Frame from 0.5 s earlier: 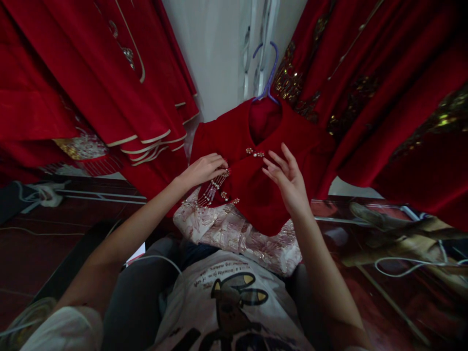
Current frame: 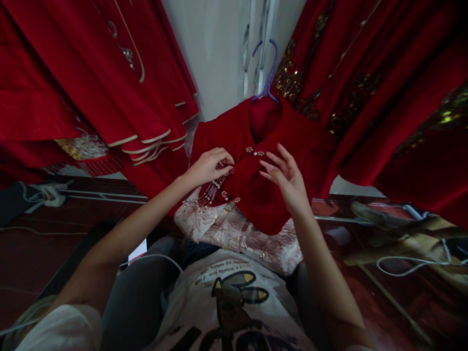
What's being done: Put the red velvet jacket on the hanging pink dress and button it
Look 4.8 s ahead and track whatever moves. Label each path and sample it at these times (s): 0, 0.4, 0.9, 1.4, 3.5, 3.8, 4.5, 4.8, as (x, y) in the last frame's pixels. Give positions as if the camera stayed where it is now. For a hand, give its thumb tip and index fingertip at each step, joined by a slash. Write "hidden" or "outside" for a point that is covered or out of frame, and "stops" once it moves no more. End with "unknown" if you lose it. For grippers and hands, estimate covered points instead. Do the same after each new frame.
red velvet jacket: (256, 166) (256, 166) (256, 166) (259, 167) (259, 127) (262, 126) (312, 212) (312, 212)
pink brocade dress: (235, 236) (235, 236) (235, 236) (235, 236) (235, 236) (235, 236) (245, 204) (245, 211)
left hand: (230, 167)/(231, 165) (228, 170)/(228, 168) (234, 167)/(231, 169) (259, 154)/(260, 150) unknown
right hand: (270, 168)/(279, 142) (270, 167)/(278, 143) (270, 167)/(276, 144) (279, 164)/(283, 145) (286, 145)/(310, 137) (322, 124)/(324, 134) (337, 131)/(332, 127) (328, 170)/(327, 169)

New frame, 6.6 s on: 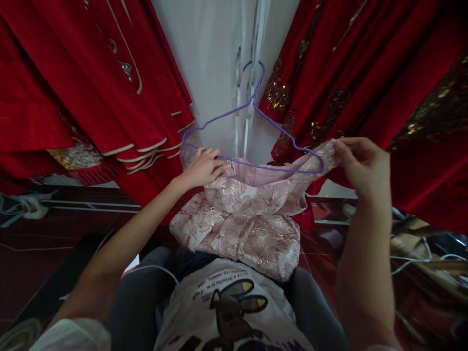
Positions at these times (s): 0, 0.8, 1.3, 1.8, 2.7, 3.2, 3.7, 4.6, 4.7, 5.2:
red velvet jacket: (306, 216) (306, 216) (306, 216) (306, 216) (306, 216) (306, 216) (306, 216) (179, 165) (188, 159) (222, 155)
left hand: (226, 168)/(223, 171) (244, 176)/(240, 178) (189, 147)/(191, 146) (185, 152)/(186, 153) (183, 147)/(182, 153) (200, 132)/(199, 136) (195, 132)/(198, 141) (197, 122)/(196, 123) (208, 114)/(206, 116) (230, 129)/(226, 135)
right hand: (335, 148)/(334, 143) (318, 132)/(314, 128) (304, 130)/(302, 135) (306, 129)/(304, 133) (305, 130)/(302, 134) (304, 131)/(302, 136) (301, 133)/(298, 139) (299, 135)/(300, 141) (297, 136)/(300, 143) (284, 129)/(281, 146)

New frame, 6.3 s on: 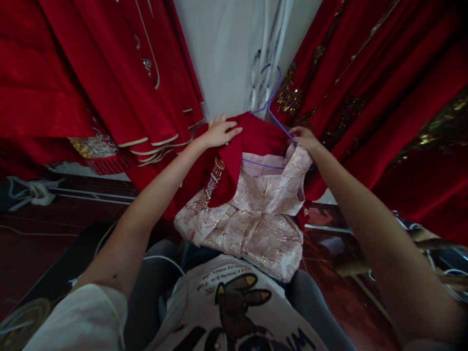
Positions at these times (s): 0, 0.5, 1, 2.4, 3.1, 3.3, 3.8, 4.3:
red velvet jacket: (245, 143) (257, 143) (260, 145) (256, 167) (257, 171) stops
left hand: (240, 130)/(232, 136) (242, 134)/(236, 140) (244, 137)/(238, 140) (250, 166)/(251, 162) (258, 164)/(257, 164) (259, 164)/(257, 164) (257, 164)/(256, 165) (257, 165)/(255, 168)
right hand: (289, 142)/(290, 134) (366, 151)/(356, 140) (276, 163)/(266, 147) (263, 164)/(258, 153) (267, 160)/(265, 154) (265, 161)/(265, 152) (261, 163)/(263, 152) (261, 165)/(262, 153)

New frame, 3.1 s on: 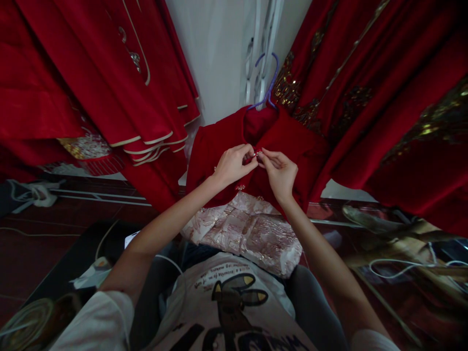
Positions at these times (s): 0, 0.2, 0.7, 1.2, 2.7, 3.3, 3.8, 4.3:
left hand: (254, 160)/(253, 160) (255, 161)/(253, 161) (253, 160)/(252, 161) (253, 161)/(251, 164) (225, 172)/(219, 166) (222, 162)/(223, 164) (225, 169)/(224, 165) (225, 169)/(225, 166)
right hand: (262, 155)/(261, 150) (260, 157)/(261, 148) (257, 159)/(259, 148) (256, 161)/(258, 149) (258, 189)/(258, 178) (230, 169)/(226, 163) stops

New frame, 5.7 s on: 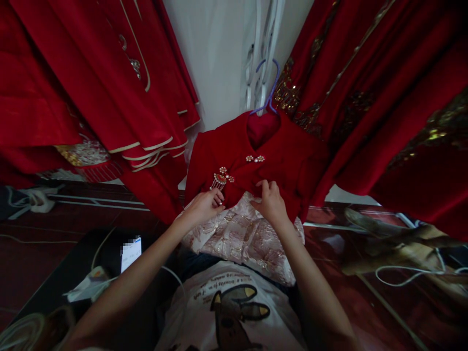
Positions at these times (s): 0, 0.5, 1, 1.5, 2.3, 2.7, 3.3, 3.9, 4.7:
right hand: (255, 199)/(256, 186) (251, 205)/(249, 201) (228, 203)/(230, 200) (228, 201)/(229, 199) (237, 200)/(235, 196) (243, 204)/(240, 201) (238, 211)/(232, 207) (234, 210)/(233, 208) (233, 208)/(234, 209)

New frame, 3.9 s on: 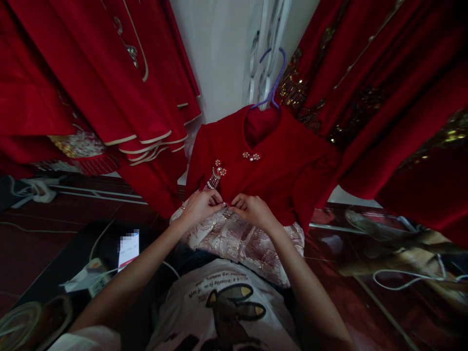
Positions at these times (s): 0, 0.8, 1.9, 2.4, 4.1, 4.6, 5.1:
red velvet jacket: (257, 169) (258, 169) (258, 170) (259, 170) (265, 134) (190, 184) (190, 184)
pink brocade dress: (238, 241) (238, 241) (238, 241) (238, 241) (238, 241) (247, 214) (246, 217)
left hand: (224, 205)/(221, 204) (225, 204)/(224, 204) (225, 169)/(223, 170) (255, 161)/(255, 154) (231, 135)/(228, 128) (219, 133)/(215, 135) (196, 145)/(192, 150)
right hand: (232, 209)/(232, 207) (232, 206)/(233, 207) (247, 212)/(244, 212) (251, 220)/(243, 212) (319, 140)/(325, 155) (336, 146)/(332, 142) unknown

